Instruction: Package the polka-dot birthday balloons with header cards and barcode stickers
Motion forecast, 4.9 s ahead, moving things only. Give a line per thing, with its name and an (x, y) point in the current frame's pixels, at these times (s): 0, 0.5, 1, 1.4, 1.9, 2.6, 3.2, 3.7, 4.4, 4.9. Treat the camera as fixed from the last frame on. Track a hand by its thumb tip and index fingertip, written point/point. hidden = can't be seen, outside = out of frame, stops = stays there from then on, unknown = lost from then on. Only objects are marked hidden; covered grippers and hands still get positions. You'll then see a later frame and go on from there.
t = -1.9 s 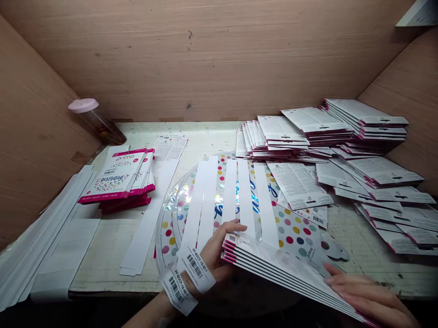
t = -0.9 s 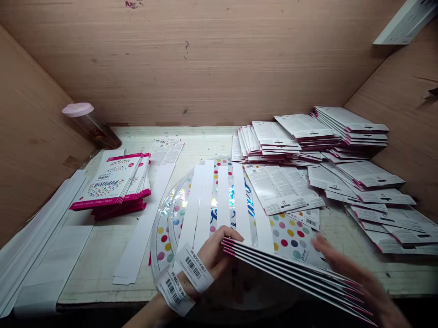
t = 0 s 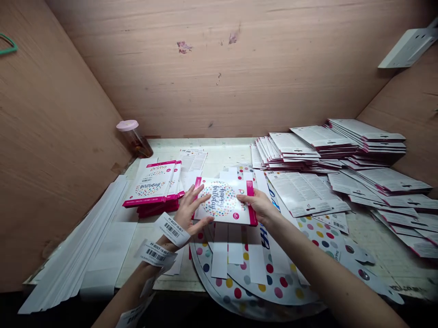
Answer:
stack of pink-and-white birthday packets: (224, 201) (223, 205) (223, 206) (223, 204) (225, 208) (225, 207) (226, 206) (225, 208) stops
white paper strip: (220, 237) (220, 237) (221, 227) (222, 231) (222, 233) (223, 211) (224, 210) (224, 212) (226, 213) (223, 218)
white barcode sticker: (172, 230) (172, 230) (172, 230) (172, 230) (172, 230) (172, 230) (172, 230) (172, 230) (172, 230) (194, 206)
left hand: (210, 216)/(210, 195) (216, 228)/(218, 211) (219, 216)/(218, 207) (220, 218)/(223, 202) (220, 217)/(224, 201) (213, 210)/(218, 187) (222, 216)/(216, 184) (219, 223)/(221, 181) (225, 215)/(221, 182) (226, 207)/(224, 197)
right hand: (237, 196)/(240, 190) (236, 186)/(237, 178) (221, 179)/(221, 179) (220, 230)/(218, 229) (220, 262)/(210, 256) (220, 197)/(224, 199) (219, 196)/(224, 199) (220, 196)/(225, 199) (221, 198)/(224, 199) (201, 197)/(202, 197)

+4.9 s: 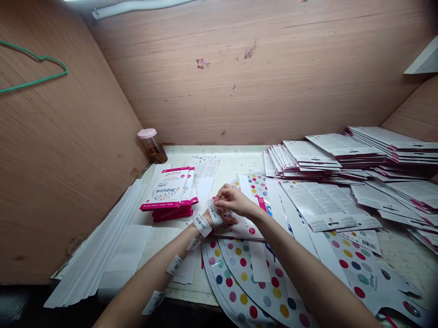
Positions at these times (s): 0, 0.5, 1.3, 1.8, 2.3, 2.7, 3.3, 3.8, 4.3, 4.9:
stack of pink-and-white birthday packets: (240, 220) (240, 219) (242, 218) (241, 219) (240, 220) (235, 219) (170, 184) stops
single pink-and-white birthday packet: (327, 206) (327, 206) (327, 206) (327, 206) (327, 206) (327, 206) (327, 206) (315, 201) hidden hidden
stack of pink-and-white birthday packets: hidden hidden hidden hidden hidden hidden hidden hidden (355, 197) (373, 252)
white paper strip: (237, 228) (239, 227) (243, 227) (242, 227) (242, 225) (238, 223) (172, 181) stops
white barcode sticker: (214, 213) (221, 217) (236, 202) (237, 206) (241, 210) (223, 202) (193, 190) (168, 180) stops
left hand: (239, 216)/(237, 206) (238, 215)/(238, 200) (238, 225)/(235, 190) (239, 224)/(236, 191) (238, 224)/(240, 197) (244, 206)/(238, 198) (178, 175)/(169, 173) (288, 245)/(286, 231) (312, 237)/(305, 223) (334, 247)/(329, 236)
right hand: (215, 204)/(216, 204) (222, 213)/(223, 216) (237, 199)/(243, 203) (239, 203)/(241, 201) (247, 202)/(246, 202) (248, 230)/(241, 218) (288, 242)/(282, 232) (362, 245)/(329, 208) (408, 232)/(385, 213) (428, 288)/(394, 263)

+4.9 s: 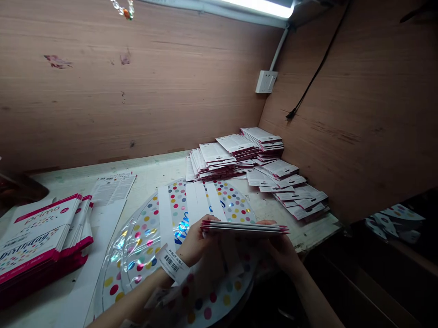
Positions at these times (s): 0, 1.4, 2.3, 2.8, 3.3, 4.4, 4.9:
stack of pink-and-white birthday packets: (244, 227) (244, 226) (245, 221) (246, 222) (253, 224) (174, 216) (163, 229)
small bunch of birthday packets: (281, 169) (283, 165) hidden hidden hidden (290, 201) hidden
left hand: (221, 236)/(220, 227) (223, 235)/(221, 230) (230, 236)/(229, 223) (231, 243)/(227, 226) (230, 231)/(230, 225) (151, 221)/(140, 209) (156, 257)/(162, 240)
right hand: (267, 239)/(258, 228) (288, 173)/(281, 172) (235, 234)/(230, 230) (235, 229)/(229, 231) unknown

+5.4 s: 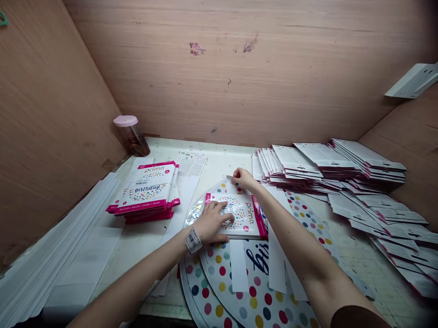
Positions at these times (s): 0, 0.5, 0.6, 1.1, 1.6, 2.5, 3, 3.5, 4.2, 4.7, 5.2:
stack of pink-and-white birthday packets: (234, 216) (235, 216) (235, 216) (235, 216) (235, 217) (239, 219) (240, 219) (236, 218) (235, 218) (233, 219) (211, 184)
white paper strip: (237, 242) (239, 252) (239, 252) (242, 246) (238, 222) (236, 224) (238, 224) (236, 227) (236, 224) (236, 223) (213, 181)
white barcode sticker: outside outside outside outside outside outside outside (238, 221) (235, 209) hidden hidden
left hand: (227, 244)/(232, 223) (230, 243)/(233, 210) (230, 244)/(234, 212) (230, 244)/(235, 212) (227, 242)/(235, 208) (236, 226)/(233, 191) (237, 227)/(232, 192) (235, 224)/(232, 191) (237, 227)/(230, 191) (238, 212)/(234, 196) (210, 175)/(204, 168)
right hand: (229, 175)/(230, 173) (240, 230)/(233, 228) (241, 260)/(234, 250) (246, 247)/(240, 246) (239, 205)/(239, 209) (180, 310)/(167, 305) outside (242, 214)/(247, 211) (234, 203)/(239, 193) (241, 238)/(247, 232) (272, 240)/(272, 237)

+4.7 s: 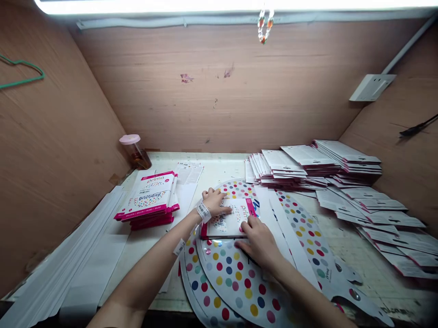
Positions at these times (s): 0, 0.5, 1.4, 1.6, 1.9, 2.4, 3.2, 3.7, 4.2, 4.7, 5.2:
stack of pink-and-white birthday packets: (229, 219) (208, 188) (208, 184) stops
stack of pink-and-white birthday packets: hidden (368, 195) (368, 195) (368, 195) (372, 197) (385, 192) (287, 261) (289, 243) (269, 217) (270, 218) (267, 216)
white paper strip: (231, 221) (209, 185) (208, 180) stops
white paper strip: (266, 214) (266, 214) (266, 214) (266, 214) (266, 214) (266, 214) (266, 214) (266, 214) (266, 214) (269, 243) (272, 236)
left hand: (233, 212)/(229, 198) (206, 180)/(200, 174) (237, 224)/(237, 216) (226, 224)/(227, 219) unknown
right hand: (236, 234)/(242, 228) (260, 231)/(260, 228) (355, 202)/(355, 193) (378, 222)/(363, 194) (396, 221)/(376, 198) (401, 201)/(374, 189) (306, 261)/(296, 248) (303, 249)/(299, 240) (286, 217)/(291, 210) (262, 178)/(264, 177) (273, 216)/(267, 218)

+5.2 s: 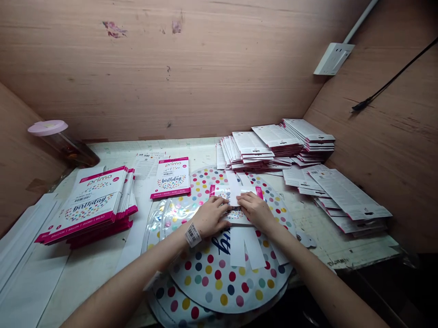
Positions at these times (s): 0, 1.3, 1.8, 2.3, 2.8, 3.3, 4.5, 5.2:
white paper strip: (237, 230) (239, 212) (239, 213) (240, 207) (239, 216) (239, 216) (239, 210) hidden
white barcode sticker: (192, 235) (192, 235) (192, 235) (194, 232) (238, 207) (237, 204) hidden hidden
left hand: (232, 224)/(233, 210) (231, 226)/(234, 210) (232, 227)/(236, 208) (229, 211)/(229, 200) (230, 226)/(233, 213) (231, 226)/(234, 212) (239, 202)/(234, 186) unknown
right hand: (242, 203)/(236, 206) (235, 201)/(239, 203) (236, 201)/(239, 203) (199, 226)/(197, 227) (241, 199)/(243, 204) (238, 196)/(240, 199) (244, 219)/(242, 205) (284, 216)/(285, 204)

